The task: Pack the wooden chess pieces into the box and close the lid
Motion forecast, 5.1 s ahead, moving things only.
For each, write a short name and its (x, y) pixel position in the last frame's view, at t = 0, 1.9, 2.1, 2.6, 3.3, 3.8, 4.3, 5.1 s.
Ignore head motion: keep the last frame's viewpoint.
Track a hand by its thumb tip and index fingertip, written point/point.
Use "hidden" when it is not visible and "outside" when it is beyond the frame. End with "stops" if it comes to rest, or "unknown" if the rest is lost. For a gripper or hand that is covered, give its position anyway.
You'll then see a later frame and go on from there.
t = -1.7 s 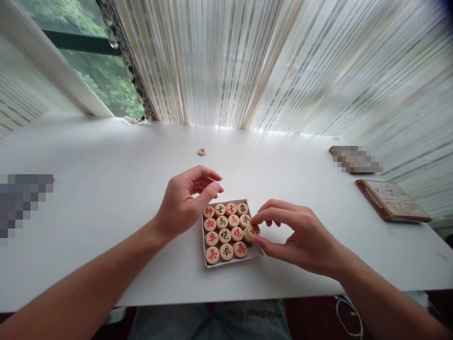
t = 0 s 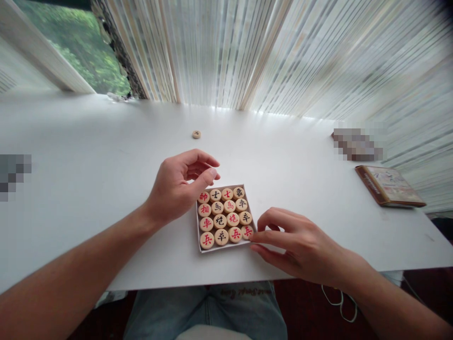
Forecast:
round wooden chess piece with black character: (196, 134) hidden (206, 146) hidden hidden (241, 153) (232, 155) (230, 156)
left hand: (217, 171)/(219, 168) (197, 167)/(202, 169) (198, 168)/(204, 169) (174, 161)/(177, 164) (81, 166)/(73, 175) (196, 145)/(193, 148) (232, 166)/(230, 164) (232, 167)/(234, 162)
right hand: (258, 245)/(250, 243) (193, 149)/(185, 142) (211, 151)/(208, 153) (233, 158)/(235, 159) (232, 162)/(233, 161) (237, 154)/(238, 152) (231, 163)/(231, 158) (229, 168)/(233, 160)

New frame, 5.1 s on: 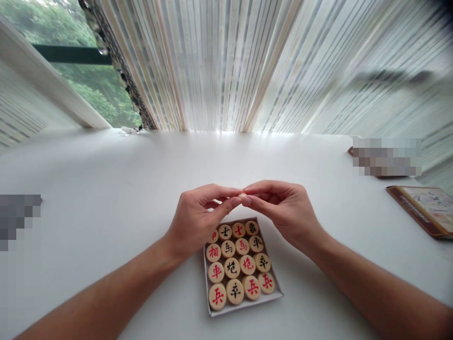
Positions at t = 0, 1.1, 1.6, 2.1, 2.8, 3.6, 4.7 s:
left hand: (244, 201)/(245, 194) (245, 203)/(244, 187) (248, 211)/(254, 196) (252, 205)/(252, 189) (251, 208)/(253, 196) (251, 207)/(247, 197) (250, 209)/(248, 193)
right hand: (242, 207)/(245, 194) (243, 201)/(239, 189) (239, 215)/(246, 202) (244, 198)/(241, 195) (240, 213)/(247, 203) (240, 213)/(243, 198) (241, 210)/(242, 194)

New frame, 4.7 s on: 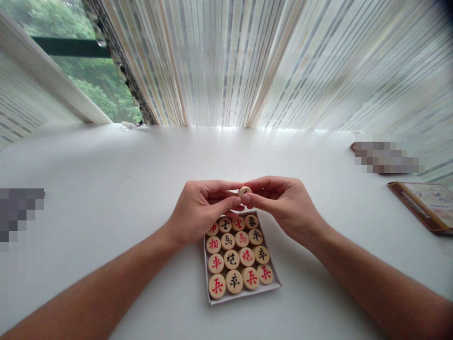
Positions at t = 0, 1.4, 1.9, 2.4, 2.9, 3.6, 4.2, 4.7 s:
left hand: (250, 203)/(248, 188) (247, 201)/(245, 188) (246, 203)/(242, 189) (243, 201)/(242, 187) (246, 202)/(249, 191) (246, 205)/(255, 196) (250, 199)/(249, 187) (249, 201)/(246, 185)
right hand: (240, 203)/(242, 189) (242, 197)/(243, 184) (242, 200)/(239, 184) (246, 191)/(241, 182) (240, 203)/(239, 192) (239, 204)/(241, 199) (242, 206)/(238, 188) (242, 201)/(243, 182)

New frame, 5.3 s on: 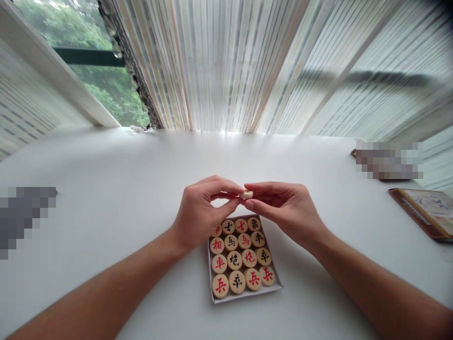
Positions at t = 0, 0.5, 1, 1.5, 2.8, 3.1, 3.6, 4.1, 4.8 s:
round wooden chess piece with black character: (247, 195) (246, 200) (232, 193) (241, 204) (274, 293) (274, 294) (273, 295) (282, 294) (282, 294)
left hand: (242, 200)/(246, 195) (244, 193)/(241, 190) (250, 198)/(243, 191) (248, 198)/(246, 194) (248, 202)/(248, 202) (247, 203)/(248, 202) (247, 203)/(247, 201) (229, 254)/(219, 200) (215, 292)/(211, 215)
right hand: (243, 213)/(245, 190) (245, 209)/(240, 192) (242, 203)/(236, 190) (250, 204)/(241, 198) (278, 285)/(266, 271) (278, 286)/(269, 277) (281, 285)/(271, 275) (275, 302)/(251, 212) (265, 284)/(252, 214)

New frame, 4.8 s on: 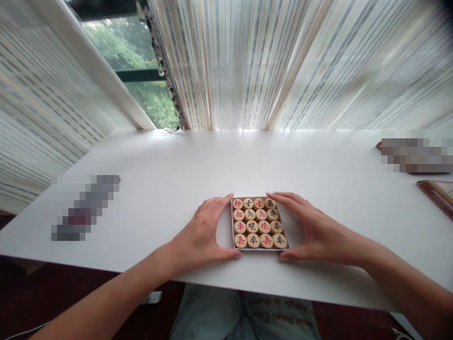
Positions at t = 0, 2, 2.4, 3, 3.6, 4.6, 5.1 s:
shallow square box of chess pieces: (258, 224) (267, 219) (267, 219) (267, 219) (267, 219) (267, 219) hidden
printed Chinese chess box lid: (416, 156) (416, 156) (397, 149) (309, 181) (258, 190) (256, 203) (258, 203)
right hand: (279, 253)/(268, 196) (426, 168)/(440, 159) (376, 153)/(381, 148) (368, 194)/(337, 187) (278, 190)/(270, 174) (274, 203)/(270, 182) (257, 225)/(253, 188)

